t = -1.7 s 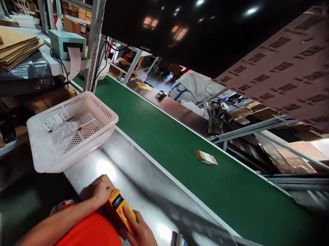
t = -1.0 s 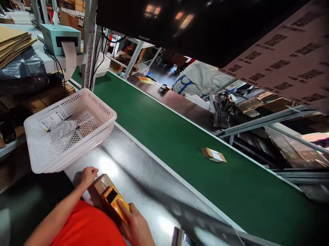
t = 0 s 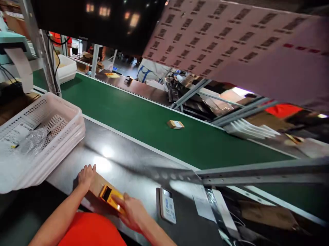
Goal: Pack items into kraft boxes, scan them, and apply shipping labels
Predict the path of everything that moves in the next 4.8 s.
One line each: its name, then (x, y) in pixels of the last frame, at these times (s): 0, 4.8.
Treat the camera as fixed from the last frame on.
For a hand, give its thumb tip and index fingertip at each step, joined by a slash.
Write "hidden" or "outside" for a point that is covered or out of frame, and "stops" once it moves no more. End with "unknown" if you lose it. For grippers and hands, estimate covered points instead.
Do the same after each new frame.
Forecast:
clear bubble wrap bag: (32, 143) outside
bunch of thin metal rods: (52, 130) (14, 130)
left hand: (94, 165)/(91, 169) outside
right hand: (122, 214)/(112, 195) (31, 130)/(30, 131)

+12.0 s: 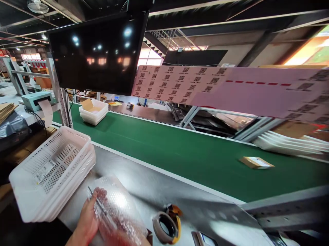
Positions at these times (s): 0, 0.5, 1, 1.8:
clear bubble wrap bag: (118, 210) (116, 211) (112, 205) (121, 234)
bunch of thin metal rods: (102, 210) (100, 203) (101, 201) (117, 210)
left hand: (99, 191)/(101, 190) (101, 192)/(102, 192) (100, 189)/(105, 193) (109, 213)/(104, 209)

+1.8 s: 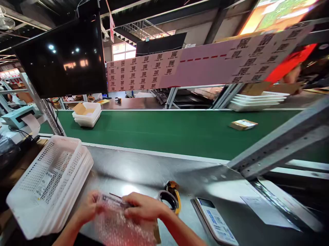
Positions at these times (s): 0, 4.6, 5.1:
small kraft cardboard box: (156, 232) (141, 210) (126, 215)
right hand: (127, 215)/(128, 214) (150, 217)/(143, 201) (144, 226)/(144, 209)

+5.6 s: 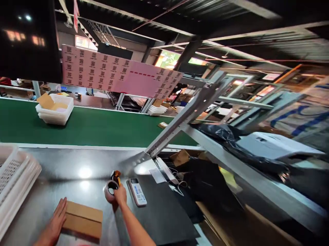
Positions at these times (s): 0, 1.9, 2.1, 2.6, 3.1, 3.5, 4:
small kraft cardboard box: (82, 220) (68, 220) (66, 220) (64, 224) (65, 223) (67, 224) (69, 225)
yellow tape dispenser with tape roll: (113, 188) (80, 219) (75, 220) (72, 221) (71, 222) (75, 221) (76, 221)
left hand: (62, 216)/(67, 204) (56, 208)/(60, 211) (54, 208)/(58, 212) (51, 211)/(55, 215) (53, 212)/(57, 216) (52, 211)/(57, 216) (59, 207)/(60, 215)
right hand: (113, 185)/(115, 186) (95, 227)/(85, 217) (91, 226)/(80, 216) (88, 227)/(76, 217) (86, 226)/(76, 217) (89, 226)/(79, 215) (90, 227)/(80, 216)

